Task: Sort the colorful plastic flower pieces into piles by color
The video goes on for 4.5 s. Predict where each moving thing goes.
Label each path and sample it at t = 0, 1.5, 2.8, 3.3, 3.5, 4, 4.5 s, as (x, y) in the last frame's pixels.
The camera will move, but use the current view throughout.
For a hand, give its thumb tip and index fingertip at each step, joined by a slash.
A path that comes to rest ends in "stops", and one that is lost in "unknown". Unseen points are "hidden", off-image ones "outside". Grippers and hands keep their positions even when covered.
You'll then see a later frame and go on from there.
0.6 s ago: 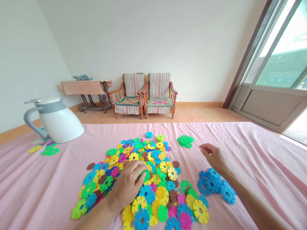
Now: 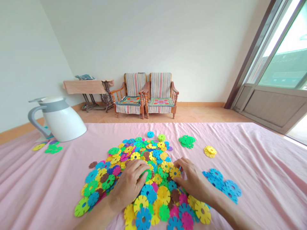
green flower piece: hidden hidden (172, 182) (186, 152) (185, 147) stops
right hand: (178, 177)/(175, 173) (162, 154)/(159, 153) (168, 186)/(167, 183) (188, 149)/(188, 154) (196, 146)/(193, 148) (190, 189)/(189, 184) (188, 173)/(190, 179)

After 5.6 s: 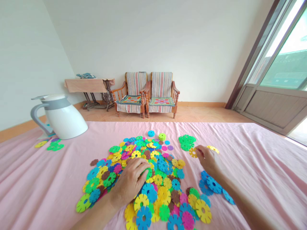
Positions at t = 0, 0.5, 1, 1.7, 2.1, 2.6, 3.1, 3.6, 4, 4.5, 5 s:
large yellow flower piece: (203, 211) (203, 211) (203, 210) (178, 176) (211, 153) hidden hidden hidden hidden hidden hidden
blue flower piece: hidden hidden hidden (162, 166) (162, 166) (162, 166) (170, 163) hidden hidden hidden hidden
right hand: (196, 151)/(194, 156) (200, 165)/(196, 164) (209, 215)/(196, 195) (182, 175)/(180, 182) (214, 153)/(212, 149) (168, 171)/(162, 163) (174, 158)/(171, 163) (212, 173)/(218, 183) (170, 163)/(166, 162) (164, 161)/(162, 159) (203, 174)/(209, 181)

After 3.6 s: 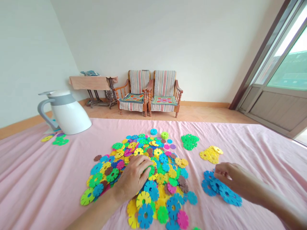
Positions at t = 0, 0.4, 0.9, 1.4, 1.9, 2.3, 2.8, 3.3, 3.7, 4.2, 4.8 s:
green flower piece: (151, 171) (151, 171) (151, 171) (151, 171) (151, 171) (151, 171) (148, 170) (160, 171) (182, 153) (183, 143) hidden
left hand: (150, 168)/(155, 166) (150, 168)/(155, 166) (150, 168)/(155, 166) (150, 168)/(155, 166) (150, 167)/(155, 166) (150, 167)/(155, 166) (147, 174)/(155, 166) (154, 175)/(161, 166) (151, 169)/(155, 170) (151, 169)/(154, 172) (146, 165)/(150, 167)
right hand: (215, 173)/(220, 183) (172, 161)/(168, 160) (166, 159)/(164, 157) (206, 174)/(212, 181) (188, 165)/(182, 161) (178, 166)/(172, 162) (178, 166)/(173, 166) (167, 181)/(164, 179) (185, 152)/(185, 155) (173, 158)/(170, 159) (157, 166)/(153, 161)

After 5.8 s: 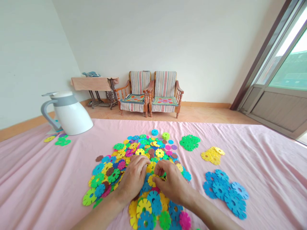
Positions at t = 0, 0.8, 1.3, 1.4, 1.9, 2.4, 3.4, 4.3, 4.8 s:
small blue flower piece: hidden hidden hidden hidden (167, 160) (183, 155) hidden hidden hidden
yellow flower piece: hidden hidden (153, 167) (153, 167) (153, 167) (153, 167) (158, 170) (191, 146) (191, 146)
left hand: (147, 164)/(152, 166) (145, 164)/(151, 166) (138, 159)/(146, 158) (135, 156)/(142, 155) (139, 155)/(140, 156) (139, 155)/(141, 157) (137, 156)/(141, 157) (136, 157)/(141, 157) (138, 159)/(141, 156)
right hand: (158, 180)/(157, 178) (209, 146)/(206, 146) (157, 170)/(151, 160) (157, 171)/(152, 159) (169, 159)/(167, 159) (183, 152)/(182, 154) (161, 174)/(158, 166) (167, 156)/(165, 155) (150, 171)/(148, 162)

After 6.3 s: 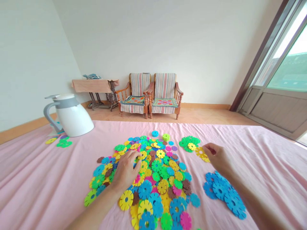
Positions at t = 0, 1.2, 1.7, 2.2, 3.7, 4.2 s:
yellow flower piece: (192, 146) (192, 149) (211, 152) (233, 155) stops
left hand: (139, 160)/(142, 157) (139, 160)/(142, 157) (139, 160)/(142, 156) (141, 159)/(143, 154) (153, 174)/(157, 167) (152, 175)/(156, 169)
right hand: (204, 148)/(202, 152) (192, 150)/(191, 149) (220, 144)/(219, 140) (198, 154)/(195, 153) (209, 152)/(206, 153) (203, 159)/(199, 157)

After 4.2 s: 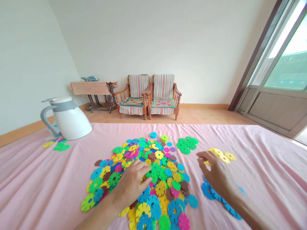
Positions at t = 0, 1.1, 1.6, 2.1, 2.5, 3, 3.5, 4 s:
green flower piece: hidden hidden (156, 168) (182, 147) hidden hidden hidden hidden
green flower piece: hidden hidden hidden hidden hidden (162, 172) (163, 171) (182, 144)
left hand: (151, 178)/(154, 172) (166, 147)/(169, 149) (153, 172)/(158, 167) (179, 146)/(179, 146) (172, 155)/(175, 156) (159, 179)/(164, 171) (161, 170)/(164, 170) (180, 143)/(180, 143)
right hand: (200, 160)/(197, 158) (190, 196)/(182, 193) (192, 194)/(182, 191) (190, 193)/(182, 191) (189, 193)/(181, 191) (190, 195)/(181, 191) (190, 193)/(183, 191) (191, 195)/(183, 192)

